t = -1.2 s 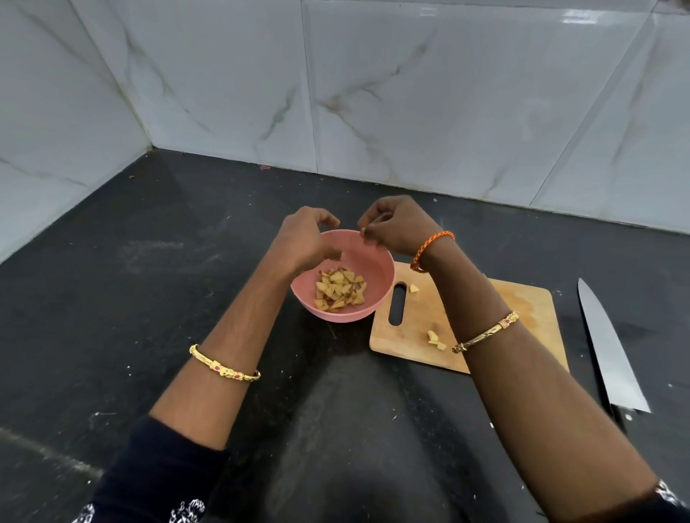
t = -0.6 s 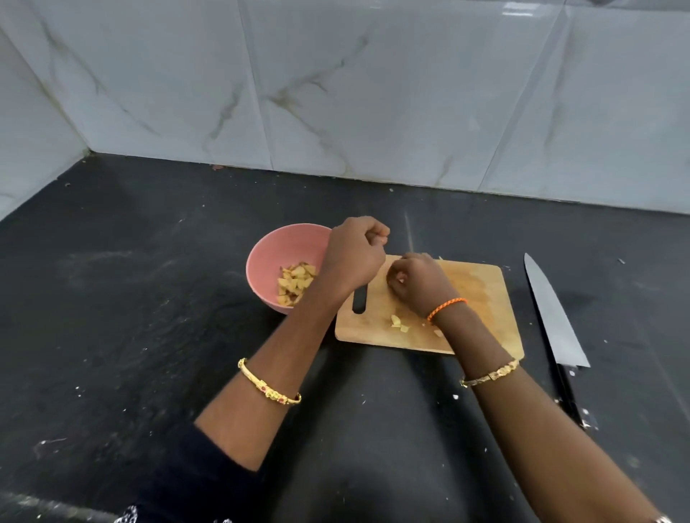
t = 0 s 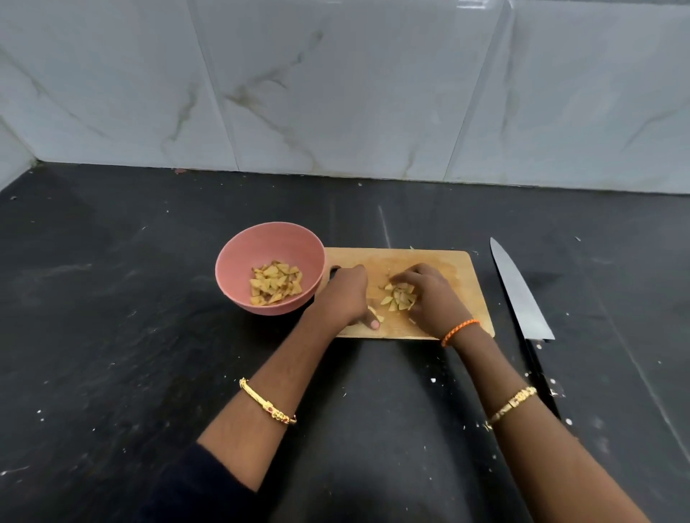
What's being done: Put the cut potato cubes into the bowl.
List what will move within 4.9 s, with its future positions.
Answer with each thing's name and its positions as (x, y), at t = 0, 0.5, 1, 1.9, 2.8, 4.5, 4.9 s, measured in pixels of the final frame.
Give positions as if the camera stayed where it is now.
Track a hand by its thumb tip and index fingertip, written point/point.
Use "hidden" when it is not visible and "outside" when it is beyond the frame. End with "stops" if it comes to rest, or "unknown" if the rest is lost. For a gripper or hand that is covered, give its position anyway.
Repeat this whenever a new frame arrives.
pile of cut potato cubes: (399, 297) (402, 294) (392, 283) (385, 289) hidden (270, 286) (270, 286)
left hand: (380, 328)/(367, 288) (388, 301)/(377, 259) (369, 264)/(378, 259) (367, 271)/(360, 237) (355, 277)/(359, 258) (394, 310)/(398, 294) (388, 315)/(389, 304)
right hand: (412, 298)/(392, 275) (405, 320)/(423, 299) (414, 276)/(403, 250) (374, 299)/(376, 271) (410, 283)/(416, 288) (267, 238)/(271, 237) (408, 283)/(398, 287)

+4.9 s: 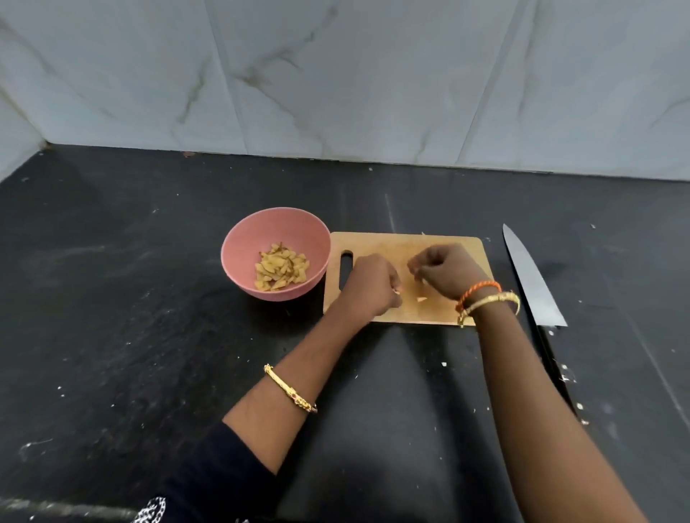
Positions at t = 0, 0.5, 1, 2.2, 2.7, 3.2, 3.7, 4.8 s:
few small potato bits: (422, 299) (421, 285) (420, 272) (464, 265) (446, 250) (428, 237) (424, 219) hidden
left hand: (398, 300)/(400, 289) (360, 223)/(365, 209) (265, 218)/(262, 218) (405, 283)/(408, 273) (399, 279)/(405, 283) (406, 274)/(410, 272) (392, 212)/(387, 217) (281, 239)/(266, 202)
right hand: (420, 269)/(409, 272) (429, 295)/(413, 293) (413, 261)/(409, 264) (435, 263)/(442, 256) (435, 229)/(445, 251) (438, 248)/(423, 239) (418, 216)/(405, 208) (332, 250)/(352, 232)

